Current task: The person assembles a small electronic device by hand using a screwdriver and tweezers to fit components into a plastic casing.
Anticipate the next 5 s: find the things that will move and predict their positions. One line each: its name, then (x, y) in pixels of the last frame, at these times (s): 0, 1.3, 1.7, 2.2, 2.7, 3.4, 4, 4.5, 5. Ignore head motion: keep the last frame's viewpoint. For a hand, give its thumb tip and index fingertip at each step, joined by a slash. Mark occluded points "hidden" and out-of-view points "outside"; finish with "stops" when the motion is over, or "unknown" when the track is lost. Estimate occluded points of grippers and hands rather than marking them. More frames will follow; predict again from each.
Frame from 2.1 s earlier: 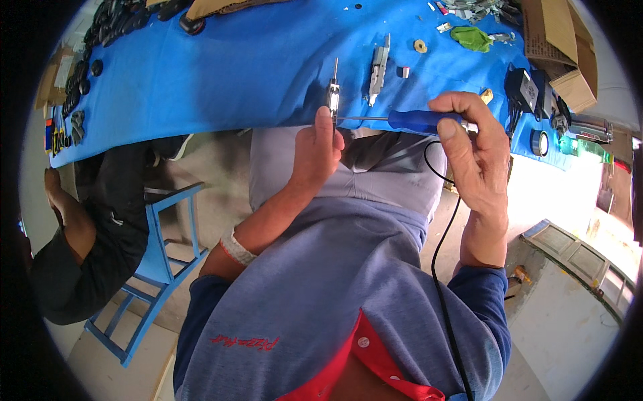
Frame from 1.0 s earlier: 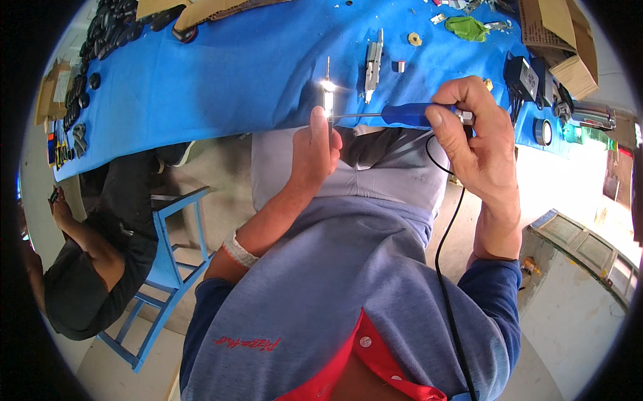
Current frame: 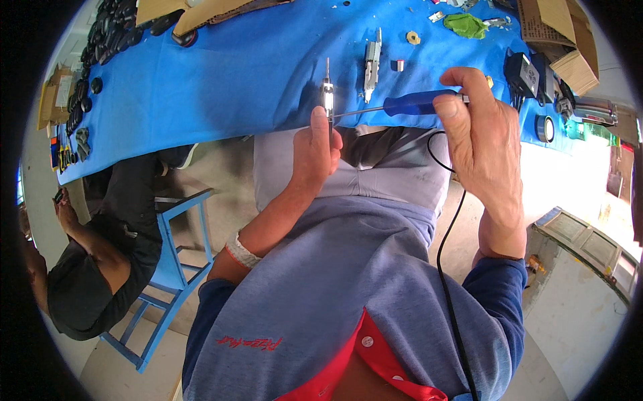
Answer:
blue-handled screwdriver: (401, 105) (402, 105) (397, 118) (398, 116) (399, 111) (399, 111) (400, 112) (399, 109) (396, 118)
right hand: (431, 100)/(447, 96) (432, 101)/(451, 96) (430, 123)/(438, 108) (426, 124)/(441, 113) (432, 107)/(444, 99) (433, 100)/(449, 104) (432, 106)/(450, 103) (433, 108)/(450, 103) (424, 127)/(443, 107)

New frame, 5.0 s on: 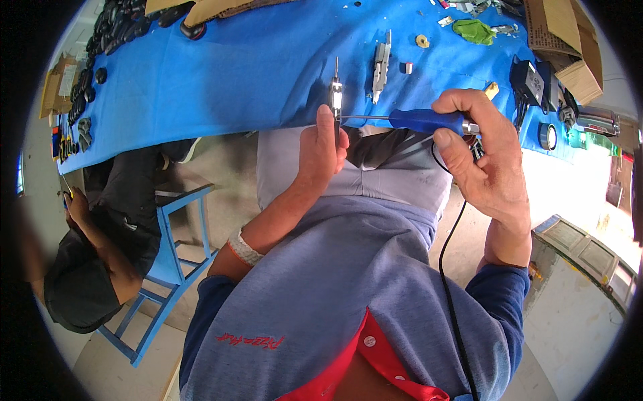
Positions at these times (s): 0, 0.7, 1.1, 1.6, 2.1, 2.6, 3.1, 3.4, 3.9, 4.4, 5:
blue-handled screwdriver: (407, 119) (408, 117) (407, 116) (408, 113) (413, 108) (424, 114) (422, 112) (423, 112) (425, 110) (437, 92) (455, 56)
right hand: (435, 129)/(453, 111) (435, 120)/(451, 108) (439, 130)/(448, 112) (445, 117)/(447, 103) (459, 101)/(454, 96) (471, 101)/(457, 108) (470, 98)/(456, 106) (472, 96)/(458, 105) (478, 93)/(460, 103) (485, 83)/(465, 90) (491, 73)/(476, 73)

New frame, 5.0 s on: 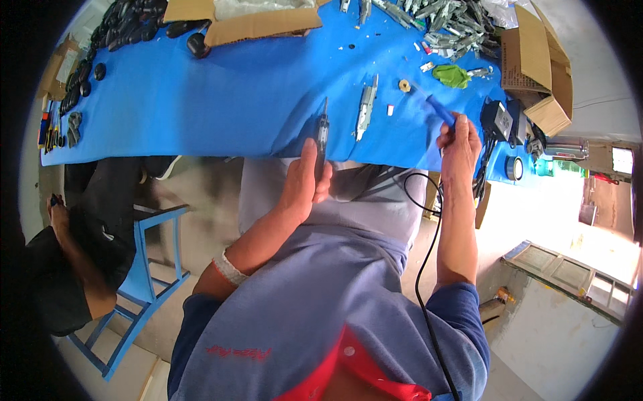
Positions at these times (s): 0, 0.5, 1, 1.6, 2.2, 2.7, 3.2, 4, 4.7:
blue-handled screwdriver: (432, 101) (431, 95) (426, 95) (426, 95) (426, 95) (426, 95) (426, 95) (416, 148) (397, 168)
right hand: (463, 116)/(449, 116) (442, 114)/(451, 111) (339, 157)/(344, 155) (333, 153)/(338, 152) (337, 155)/(339, 155) (335, 155)/(336, 151) (425, 116)/(430, 108) (454, 154)/(446, 149) (430, 170)/(426, 168)

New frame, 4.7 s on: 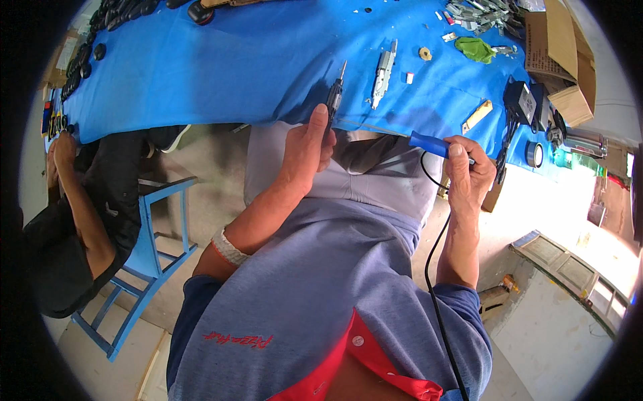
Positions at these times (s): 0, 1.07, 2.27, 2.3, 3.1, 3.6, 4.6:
blue-handled screwdriver: (416, 139) (414, 121) (413, 120) (413, 120) (414, 118) (420, 116) (435, 66)
right hand: (451, 145)/(447, 141) (469, 117)/(447, 114) (466, 112)/(447, 115) (467, 108)/(447, 113) (451, 119)/(444, 110) (455, 126)/(454, 105) (345, 119)/(349, 116)

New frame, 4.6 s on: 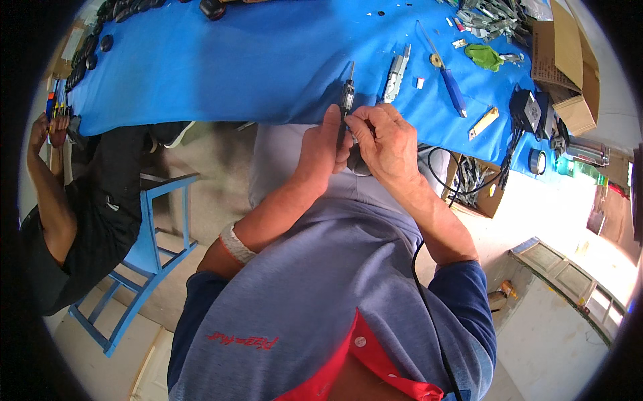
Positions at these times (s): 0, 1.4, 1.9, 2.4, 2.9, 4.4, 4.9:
right hand: (356, 121)/(359, 118) (361, 127)/(355, 116) (359, 125)/(353, 114) (353, 124)/(353, 114) (359, 125)/(354, 110) (356, 116)/(357, 110) (409, 53)/(405, 56)

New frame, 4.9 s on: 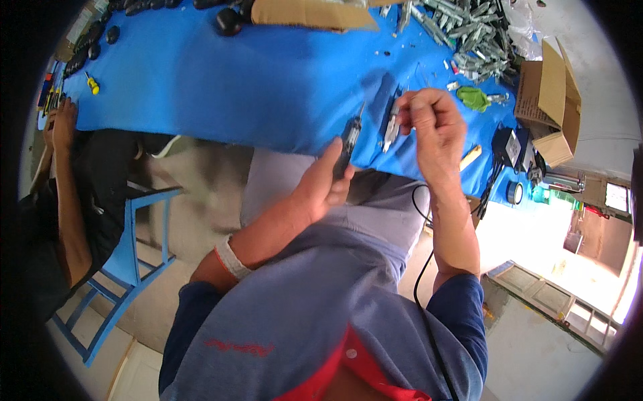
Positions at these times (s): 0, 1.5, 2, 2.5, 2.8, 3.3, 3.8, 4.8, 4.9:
slim black device casing: (347, 147) (349, 155) (370, 190) (365, 218) (362, 223) (380, 218) (366, 220) (431, 76) (419, 73)
metal insert with pin tip: (355, 124) (362, 128) (389, 168) (384, 198) (381, 202) (392, 204) (381, 205) (552, 38) outside
left hand: (338, 140)/(346, 171) (334, 144)/(345, 180) (356, 171)/(361, 216) (355, 201)/(354, 242) (353, 206)/(353, 247) (375, 218)/(364, 243) (372, 222)/(356, 239) (431, 90)/(412, 111) (417, 84)/(402, 104)
right hand: (416, 100)/(411, 101) (371, 140)/(364, 132) (411, 141)/(399, 148) (401, 176)/(389, 184) (394, 186)/(382, 195) (404, 201)/(387, 204) (382, 218)/(374, 227) (560, 34)/(547, 32) outside

